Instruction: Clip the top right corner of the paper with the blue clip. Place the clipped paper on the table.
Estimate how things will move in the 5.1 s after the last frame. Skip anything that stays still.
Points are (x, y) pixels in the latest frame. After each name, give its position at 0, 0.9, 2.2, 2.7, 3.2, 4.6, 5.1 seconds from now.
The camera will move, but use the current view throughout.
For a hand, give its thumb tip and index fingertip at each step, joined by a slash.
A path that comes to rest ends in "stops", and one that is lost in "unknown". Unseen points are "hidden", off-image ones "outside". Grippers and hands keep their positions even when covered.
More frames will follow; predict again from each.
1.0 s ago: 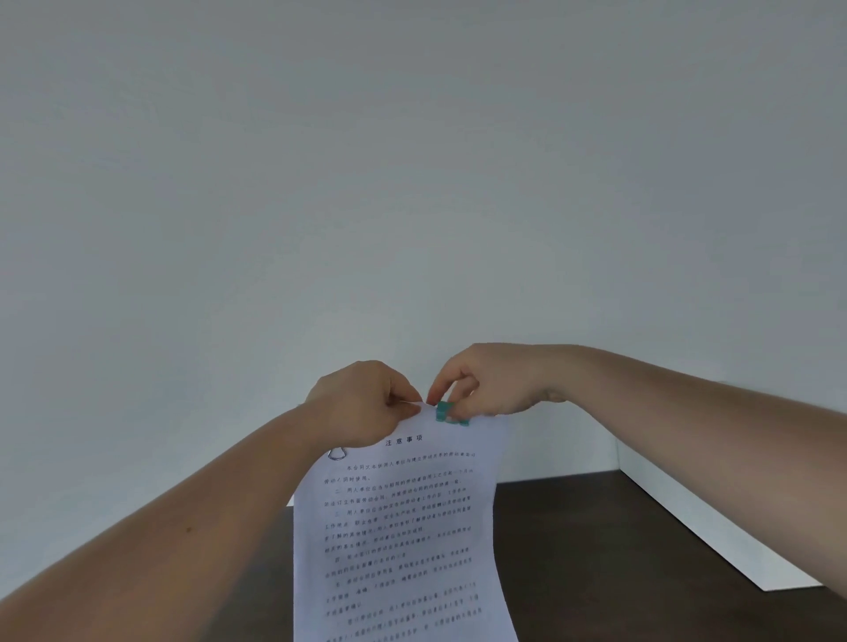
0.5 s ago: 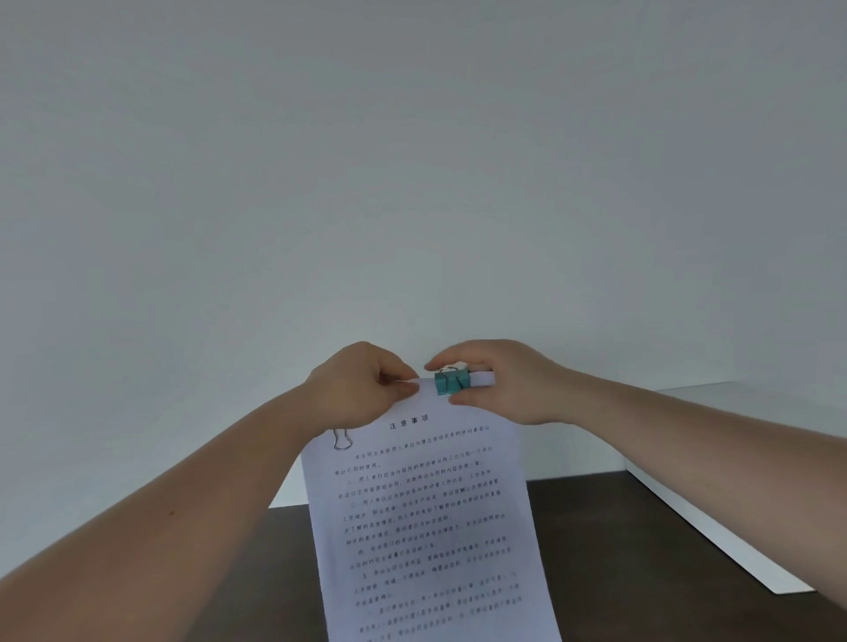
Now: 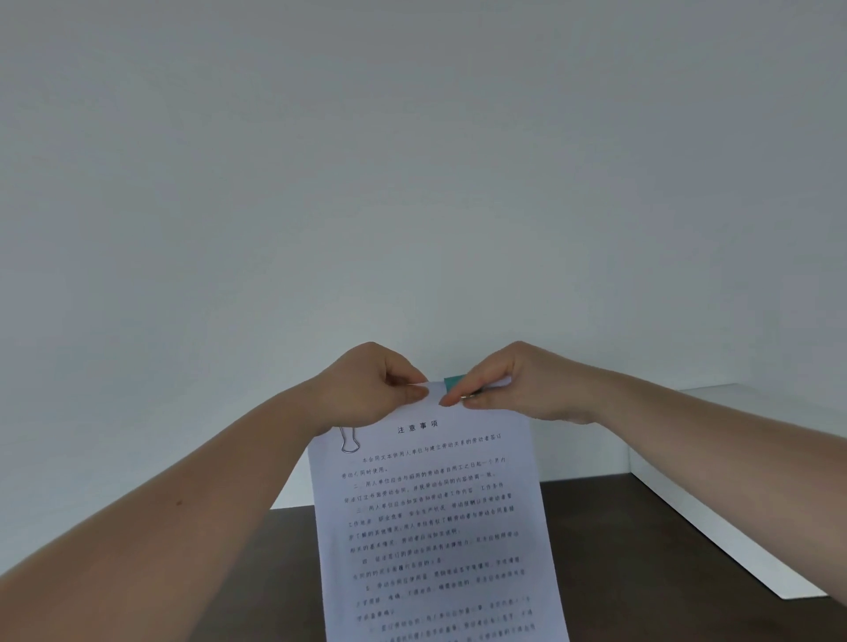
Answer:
stack of printed paper with yellow clip: (431, 520) (435, 523) (486, 514) (555, 528) (602, 543) (616, 552) (613, 552)
blue binder clip: (459, 385) (461, 387) (517, 371) (567, 379) (627, 416) (610, 473) (605, 473)
left hand: (425, 387)/(433, 395) (423, 390)/(430, 396) (402, 398)/(411, 407) (471, 465)/(476, 468) (528, 459)/(539, 470) (544, 510)/(529, 483) (544, 512)/(540, 484)
right hand: (459, 402)/(437, 400) (461, 401)/(460, 382) (534, 409)/(536, 392) (603, 427)/(593, 419) (649, 475)/(655, 468) (635, 515)/(649, 513) (627, 514)/(637, 513)

